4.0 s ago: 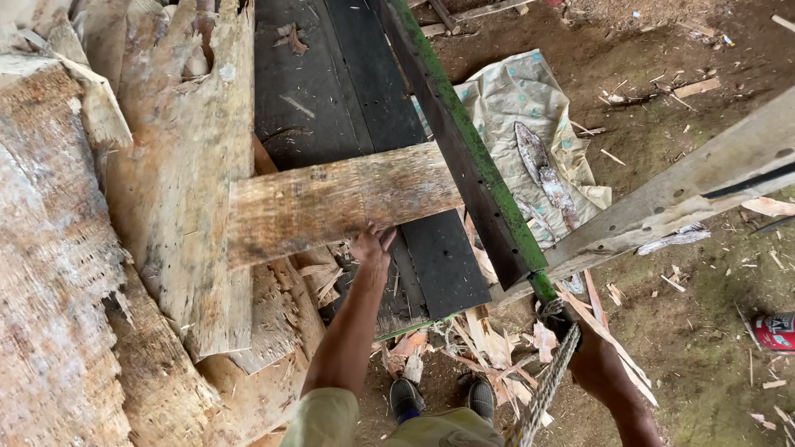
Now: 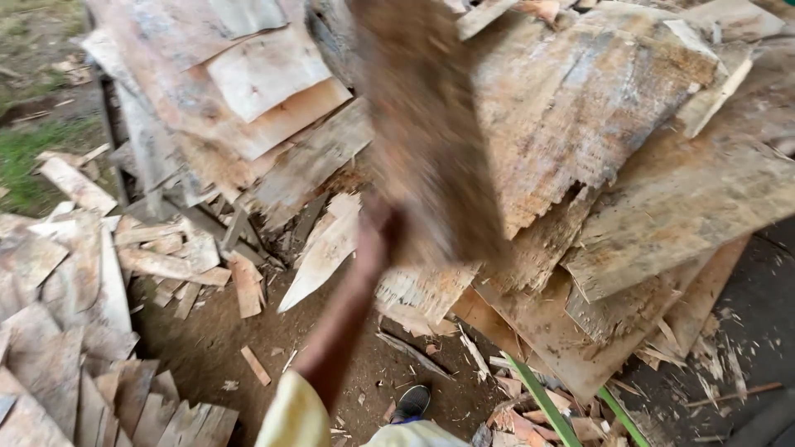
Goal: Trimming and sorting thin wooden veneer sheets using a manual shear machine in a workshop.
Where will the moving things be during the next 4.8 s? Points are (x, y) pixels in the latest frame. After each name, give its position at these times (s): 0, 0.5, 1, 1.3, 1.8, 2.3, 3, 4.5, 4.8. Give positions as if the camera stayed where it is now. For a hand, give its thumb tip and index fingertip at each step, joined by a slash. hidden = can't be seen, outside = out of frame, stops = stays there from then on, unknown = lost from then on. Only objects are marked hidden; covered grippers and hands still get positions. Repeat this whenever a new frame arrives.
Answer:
short weathered veneer strip: (422, 124) (318, 9) stops
large veneer sheet with a curled edge: (559, 143) (559, 143) (483, 177) (512, 178) (496, 186) (495, 214) (507, 216) (484, 194) (467, 178)
left hand: (369, 204)/(386, 193) (429, 252)/(405, 222) (400, 269)/(386, 250) (406, 259)/(396, 240) (387, 240)/(372, 233) (414, 275)/(417, 274) (478, 244)/(472, 220) (524, 220)/(527, 203) (540, 199)/(538, 183)

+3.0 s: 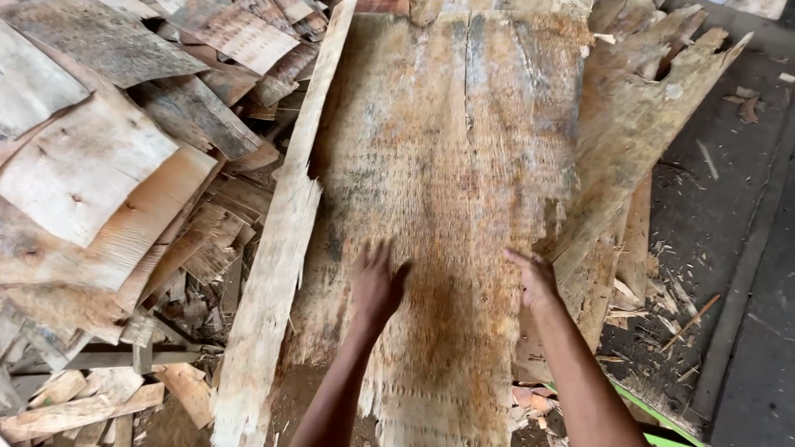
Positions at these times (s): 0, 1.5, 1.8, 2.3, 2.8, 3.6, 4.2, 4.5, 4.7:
large veneer sheet with a curled edge: (422, 211) (391, 196) (370, 187) (352, 191) (353, 212) stops
tapered orange-brown veneer strip: hidden (521, 159) (529, 167) (612, 204) (626, 226) (727, 239) outside (787, 290) outside
left hand: (407, 265)/(392, 240) (441, 217)/(437, 197) (448, 190)/(439, 172) (439, 190)/(428, 169) (461, 219)/(456, 204) (723, 442)/(707, 391) outside outside outside/(734, 421)
right hand: (501, 254)/(516, 251) (502, 212)/(506, 210) (510, 230)/(509, 238) (611, 267)/(608, 268) (608, 349)/(626, 350) outside/(688, 440) outside outside outside

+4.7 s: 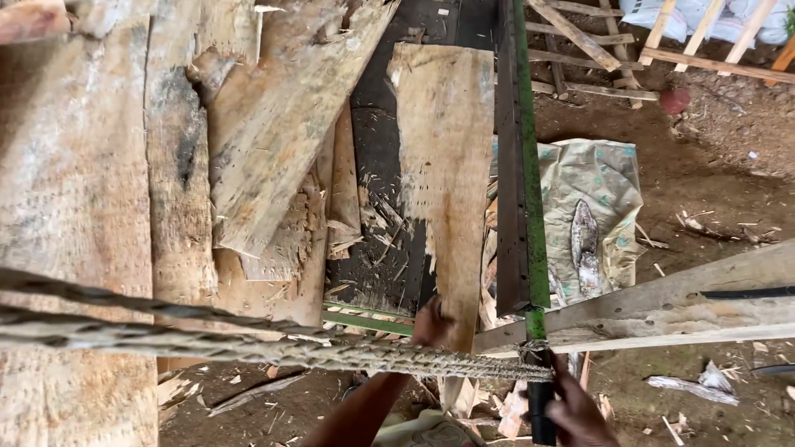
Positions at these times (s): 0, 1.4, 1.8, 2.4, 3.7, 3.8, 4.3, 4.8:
tapered orange-brown veneer strip: (450, 174) (445, 151) (436, 157) (441, 138) (447, 172) (450, 165) (456, 158) (455, 156)
left hand: (451, 318)/(439, 292) (430, 296)/(427, 279) (446, 316)/(415, 276) (424, 257)/(418, 245) (407, 268)/(407, 239) (409, 262)/(412, 237) (426, 253)/(415, 232) (430, 239)/(419, 234)
right hand: (552, 390)/(540, 348) (507, 374)/(519, 350) (513, 377)/(528, 356) (513, 376)/(530, 357) (518, 375)/(532, 355) (512, 376)/(529, 355) (536, 363)/(551, 341) (506, 367)/(520, 348)

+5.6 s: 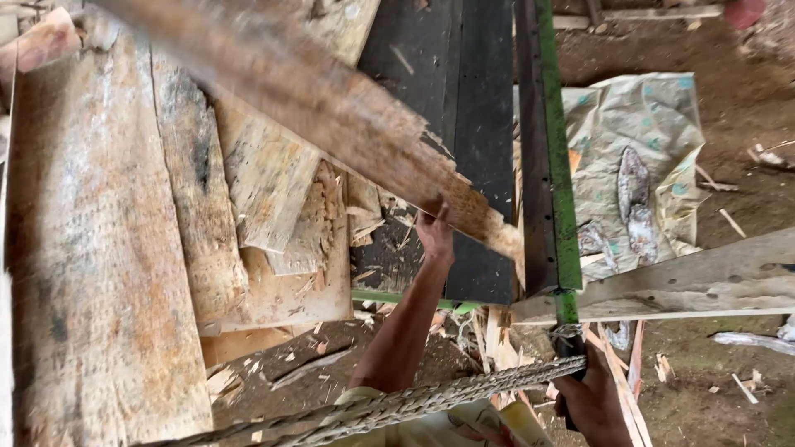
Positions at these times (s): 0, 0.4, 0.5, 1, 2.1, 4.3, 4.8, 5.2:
tapered orange-brown veneer strip: (311, 99) (271, 252) (266, 253) (324, 194) (359, 184) (176, 286) outside outside
green shear blade lever: (547, 143) (550, 152) (552, 155) (551, 147) (545, 159) (565, 116) stops
left hand: (441, 200)/(433, 197) (328, 259)/(330, 257) (306, 269)/(311, 267) (384, 237)/(377, 239) (365, 204)/(355, 216) (274, 338)/(280, 339) outside outside

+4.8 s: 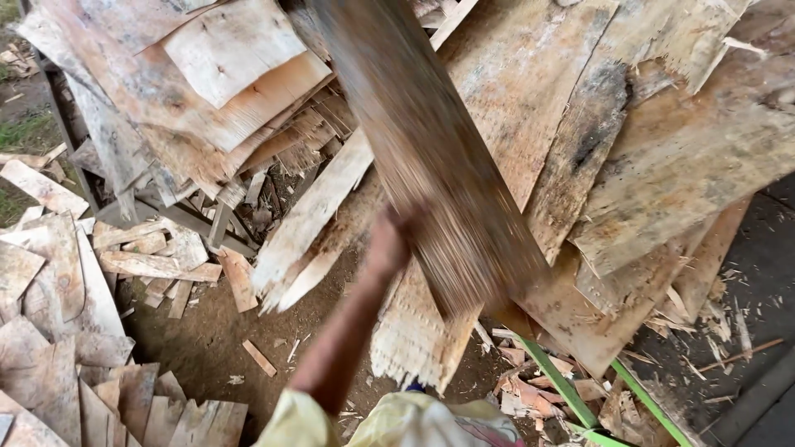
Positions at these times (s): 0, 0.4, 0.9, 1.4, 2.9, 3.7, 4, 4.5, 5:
large veneer sheet with a curled edge: (478, 155) (478, 155) (455, 184) (470, 194) (590, 286) (761, 442) outside (775, 384) outside
tapered orange-brown veneer strip: (422, 149) outside outside outside outside outside outside hidden hidden
left hand: (402, 194)/(423, 194) (369, 197)/(334, 164) (334, 220)/(334, 223) (318, 211)/(319, 233) (380, 291)/(384, 267) (484, 361)/(484, 361) (513, 396)/(513, 392) (517, 315)/(510, 319) (544, 433)/(545, 416)

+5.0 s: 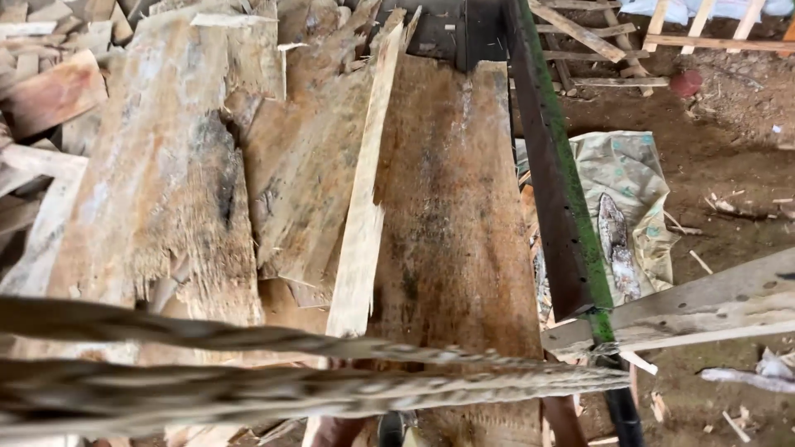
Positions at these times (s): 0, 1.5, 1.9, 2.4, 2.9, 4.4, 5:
large veneer sheet with a curled edge: (441, 248) (458, 247) (445, 233) (454, 225) (457, 218) (443, 207) (455, 236)
green shear blade lever: (553, 174) (553, 174) (553, 174) (554, 170) (556, 172) (559, 195) (580, 190)
left hand: (357, 410)/(352, 396) (482, 372)/(481, 370) (472, 354)/(472, 356) (477, 339)/(475, 349) (478, 331)/(476, 341) (472, 303)/(473, 312) (452, 353)/(440, 350)
right hand: (539, 399)/(541, 384) (556, 445)/(558, 427) (539, 356)/(540, 347) (627, 358)/(601, 345) (610, 433)/(621, 385) (607, 415)/(613, 385) (539, 430)/(545, 425)

